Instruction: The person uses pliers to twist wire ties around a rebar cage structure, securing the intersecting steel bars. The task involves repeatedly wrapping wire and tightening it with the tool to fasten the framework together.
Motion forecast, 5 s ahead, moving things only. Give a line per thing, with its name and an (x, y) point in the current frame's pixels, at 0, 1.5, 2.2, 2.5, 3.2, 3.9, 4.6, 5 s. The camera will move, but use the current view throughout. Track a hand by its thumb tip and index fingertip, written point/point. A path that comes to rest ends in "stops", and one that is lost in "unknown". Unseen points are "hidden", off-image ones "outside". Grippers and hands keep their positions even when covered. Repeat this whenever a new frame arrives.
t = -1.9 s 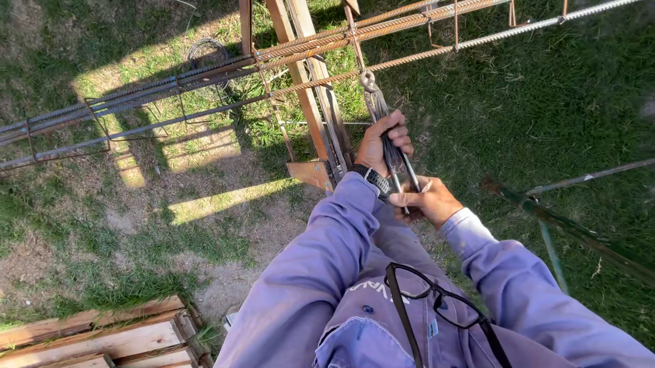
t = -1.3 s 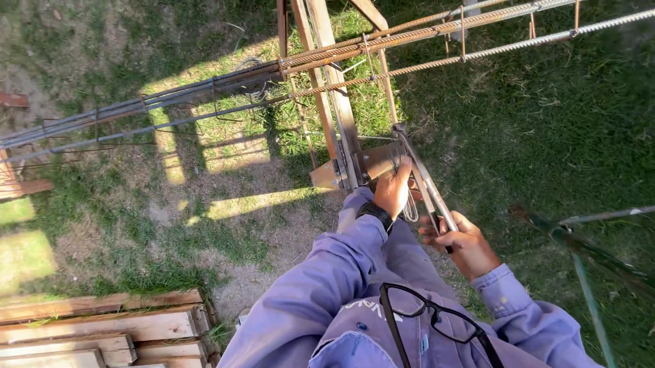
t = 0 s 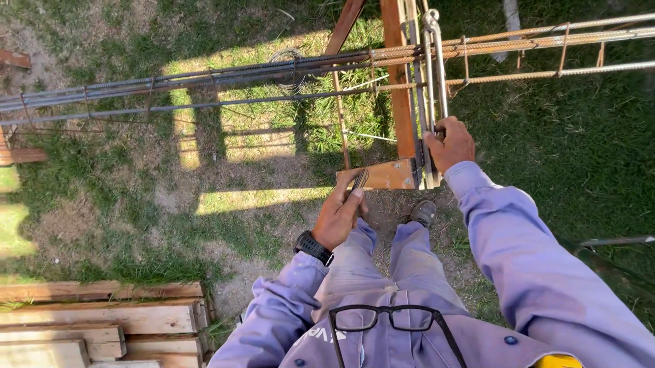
folded bundle of tie wire: (357, 186) (363, 207) (331, 219) (319, 223) (321, 231) (337, 177) (348, 133) (365, 113)
left hand: (357, 191)/(362, 170) (351, 205)/(346, 231) (335, 207)/(331, 231) (317, 216)/(320, 202) (309, 246)/(315, 262) (345, 178)/(345, 186) (354, 139)/(356, 136) (370, 108)/(372, 98)
right hand: (426, 135)/(439, 128) (376, 183)/(382, 188) (340, 203)/(346, 204) (326, 202)/(328, 200) (424, 156)/(426, 158) (407, 94)/(412, 98) (392, 102)/(393, 98) (385, 90)/(387, 85)

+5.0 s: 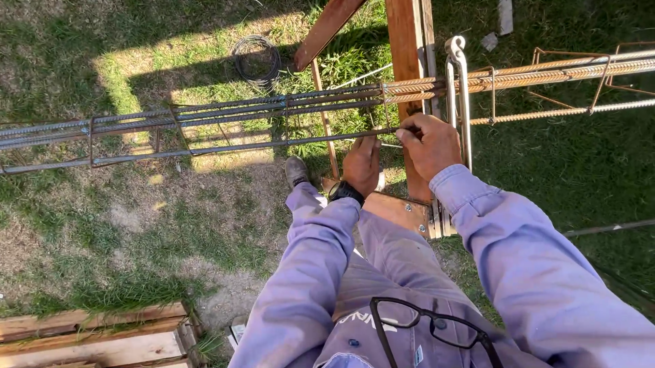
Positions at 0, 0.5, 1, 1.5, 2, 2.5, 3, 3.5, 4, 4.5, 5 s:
folded bundle of tie wire: (372, 153) (384, 145) hidden hidden hidden hidden hidden hidden hidden hidden hidden
left hand: (376, 143)/(377, 130) (389, 137)/(383, 122) (390, 137)/(387, 127) (390, 138)/(384, 135) (391, 140)/(383, 135) (380, 144)/(381, 134) (377, 144)/(381, 135) (377, 146)/(383, 134) (386, 139)/(382, 135) (384, 139)/(382, 136) (382, 143)/(384, 138)
right hand: (400, 132)/(401, 125) (393, 127)/(395, 124) (393, 129)/(394, 124) (393, 125)/(394, 124) (398, 143)/(405, 145) (390, 131)/(405, 125) (399, 136)/(404, 121) (393, 131)/(404, 128) (395, 112)/(404, 121) (407, 103)/(402, 119) (395, 123)/(397, 128)

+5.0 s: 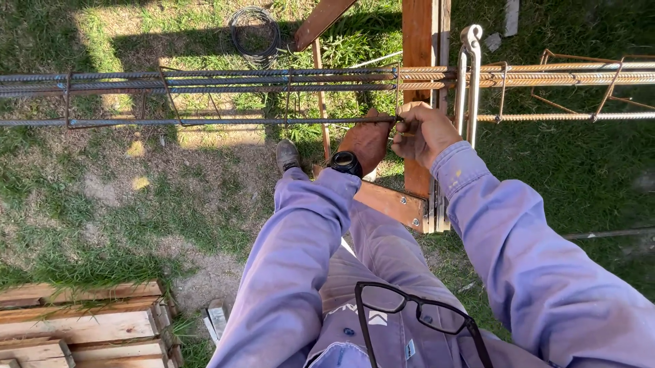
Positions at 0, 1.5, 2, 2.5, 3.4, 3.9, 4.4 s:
long steel tying pliers: (467, 92) (467, 92) (467, 92) (466, 101) (417, 209) (413, 204) (405, 203)
folded bundle of tie wire: hidden (352, 222) (355, 211) (367, 212) (364, 211) (361, 213) (358, 215)
left hand: (384, 133)/(386, 128) (391, 133)/(381, 134) (382, 139)/(383, 150) (392, 137)/(405, 146) (387, 158)/(395, 157) (386, 160)/(393, 160) (386, 161)/(391, 163)
right hand: (402, 113)/(402, 118) (381, 123)/(384, 116) (384, 124)/(386, 117) (414, 126)/(429, 106) (426, 241)/(417, 221) (420, 241)/(413, 214) (410, 236)/(403, 208)

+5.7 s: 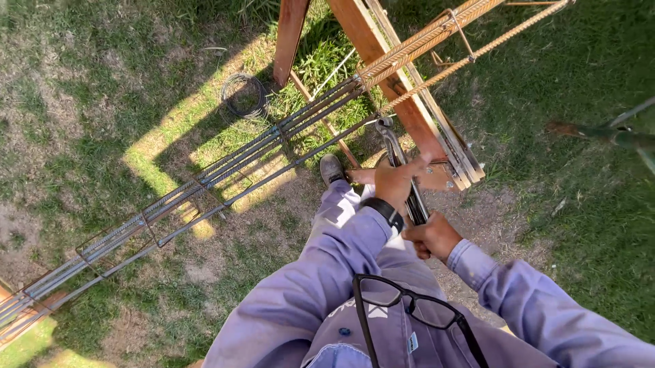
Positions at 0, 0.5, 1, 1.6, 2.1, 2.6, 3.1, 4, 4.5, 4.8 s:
long steel tying pliers: (403, 174) (395, 179) (408, 175) (425, 171) (426, 186) (446, 167) (442, 84) (424, 80) stops
folded bundle of tie wire: (407, 199) (399, 207) (418, 205) (439, 202) (424, 215) (377, 236) (370, 216) (405, 242) (419, 224) (407, 227)
left hand: (429, 153)/(412, 162) (402, 160)/(394, 180) (409, 160)/(415, 169) (449, 150)/(443, 169) (424, 162)/(432, 182) (377, 177)/(382, 195) (358, 175)/(378, 188) (419, 197)/(425, 211) (409, 222)/(417, 210) (381, 248)/(396, 244)
right hand: (402, 236)/(414, 237) (395, 234)/(397, 241) (408, 232)/(420, 229) (437, 224)/(460, 208) (444, 230)/(450, 232) (484, 209)/(477, 207) (452, 146)/(466, 147) (423, 145)/(424, 149) (438, 140)/(438, 143) (458, 122)/(460, 125)

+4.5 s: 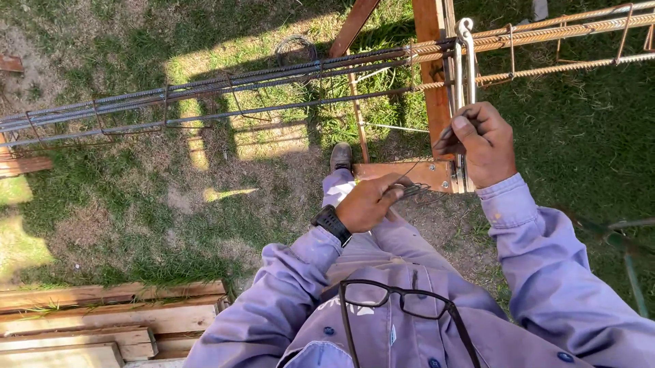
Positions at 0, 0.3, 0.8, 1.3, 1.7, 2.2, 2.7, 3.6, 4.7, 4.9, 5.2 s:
folded bundle of tie wire: (406, 190) (395, 187) (381, 185) (356, 166) (325, 187) (309, 152) (307, 154) (320, 117) hidden hidden hidden
left hand: (398, 187)/(410, 181) (364, 193)/(380, 193) (344, 191)/(354, 183) (291, 146)/(302, 151) (333, 193)/(320, 197) (315, 151)/(320, 148) (309, 148)/(313, 142) (327, 108)/(329, 108) (330, 109)/(327, 102) (331, 110)/(326, 102) (335, 113)/(328, 103)
right hand: (456, 116)/(455, 121) (479, 113)/(480, 118) (451, 112)/(448, 117) (440, 113)/(435, 117) (425, 86)/(425, 87) (322, 113)/(320, 117) (321, 80)/(327, 79) (318, 87)/(329, 88) (336, 112)/(336, 112) (334, 109)/(339, 108) (337, 108)/(338, 105)

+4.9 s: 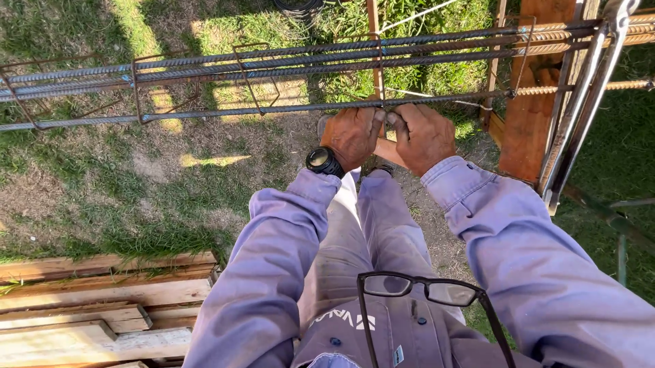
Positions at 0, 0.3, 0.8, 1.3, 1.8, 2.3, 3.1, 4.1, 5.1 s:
left hand: (384, 114)/(375, 99) (386, 117)/(374, 98) (383, 113)/(372, 99) (383, 111)/(374, 94) (384, 114)/(374, 106) (381, 118)/(377, 101) (382, 114)/(373, 108) (386, 132)/(383, 137) (388, 140)/(396, 135)
right hand: (391, 115)/(395, 112) (397, 116)/(397, 111) (390, 115)/(389, 120) (388, 100)/(378, 85) (398, 100)/(388, 86) (406, 95)/(391, 89) (380, 113)/(384, 101) (378, 111)/(386, 104) (529, 168)/(569, 153)

